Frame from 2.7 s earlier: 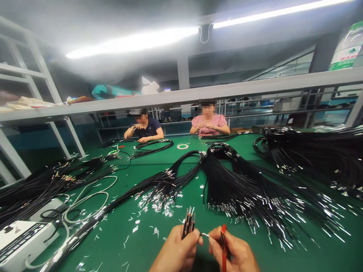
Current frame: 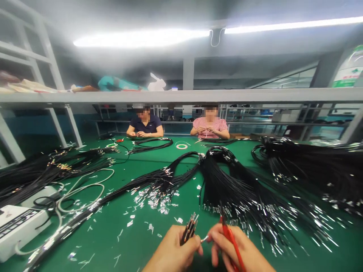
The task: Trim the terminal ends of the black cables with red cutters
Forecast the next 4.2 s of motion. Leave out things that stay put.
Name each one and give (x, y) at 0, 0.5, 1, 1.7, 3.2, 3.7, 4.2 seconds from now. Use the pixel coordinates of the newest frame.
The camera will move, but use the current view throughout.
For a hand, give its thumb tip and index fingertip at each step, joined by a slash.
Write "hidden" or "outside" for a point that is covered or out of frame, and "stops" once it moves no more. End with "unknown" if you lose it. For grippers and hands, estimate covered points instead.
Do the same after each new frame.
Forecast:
red-handled cutters: (228, 237) outside (226, 236) hidden (215, 233) (218, 236) (220, 238)
bundle of black cables: (188, 232) (201, 261) (190, 232) (185, 225) (181, 221) stops
left hand: (202, 235)/(202, 255) outside (202, 236)/(201, 243) (199, 227)/(195, 235) (190, 218)/(190, 230) (193, 220)/(192, 234) (192, 223)/(190, 230)
right hand: (211, 231)/(207, 244) outside (212, 228)/(217, 251) unknown

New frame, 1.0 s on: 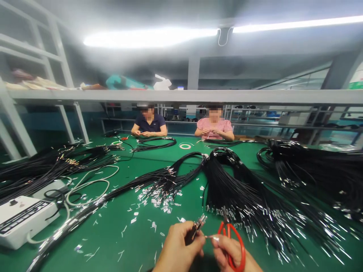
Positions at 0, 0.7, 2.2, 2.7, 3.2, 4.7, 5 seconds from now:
red-handled cutters: (230, 239) hidden (218, 235) (221, 238) (223, 241) (227, 235) (228, 235)
bundle of black cables: (193, 232) (188, 225) (185, 221) (188, 224) (186, 222) (193, 231) (192, 232)
left hand: (205, 237)/(204, 244) (203, 228)/(198, 236) (194, 218)/(193, 230) (197, 221)/(195, 234) (195, 223)/(193, 231) (208, 235)/(203, 247) (208, 234)/(205, 244)

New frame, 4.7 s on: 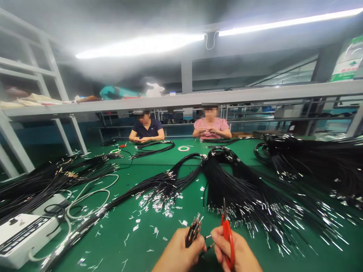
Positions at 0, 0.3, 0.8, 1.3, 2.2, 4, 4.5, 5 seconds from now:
red-handled cutters: (227, 233) (228, 233) (224, 234) (226, 234) (227, 233) hidden hidden (219, 247)
bundle of black cables: (193, 233) (193, 234) (189, 230) (193, 233) (194, 235) (182, 223) (181, 221) (177, 220)
left hand: (207, 235)/(204, 247) (207, 234)/(206, 245) (204, 231)/(205, 250) (206, 231)/(203, 246) (211, 243)/(205, 246) (193, 218)/(195, 230) (192, 218)/(195, 232) (192, 221)/(192, 237)

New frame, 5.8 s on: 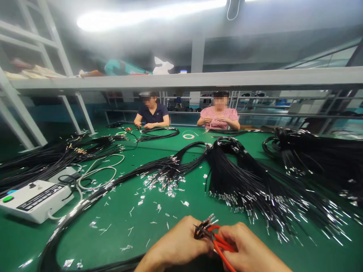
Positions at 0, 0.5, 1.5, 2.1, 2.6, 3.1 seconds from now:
red-handled cutters: (220, 244) (221, 234) hidden (241, 216) (225, 221) (227, 221)
bundle of black cables: (202, 230) (198, 224) (198, 224) (189, 207) (193, 211) (194, 211)
left hand: (214, 248)/(218, 255) (208, 241)/(210, 253) (209, 242)/(205, 248) (200, 208)/(199, 215) (209, 215)/(205, 225) (209, 214)/(203, 221)
right hand: (224, 252)/(226, 265) (208, 244)/(213, 253) unknown

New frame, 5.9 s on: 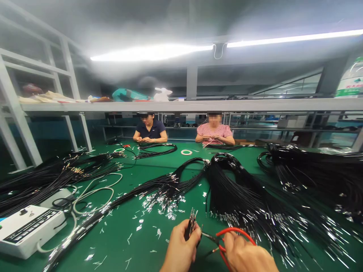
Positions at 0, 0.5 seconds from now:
left hand: (203, 226)/(199, 234) (204, 238)/(199, 235)

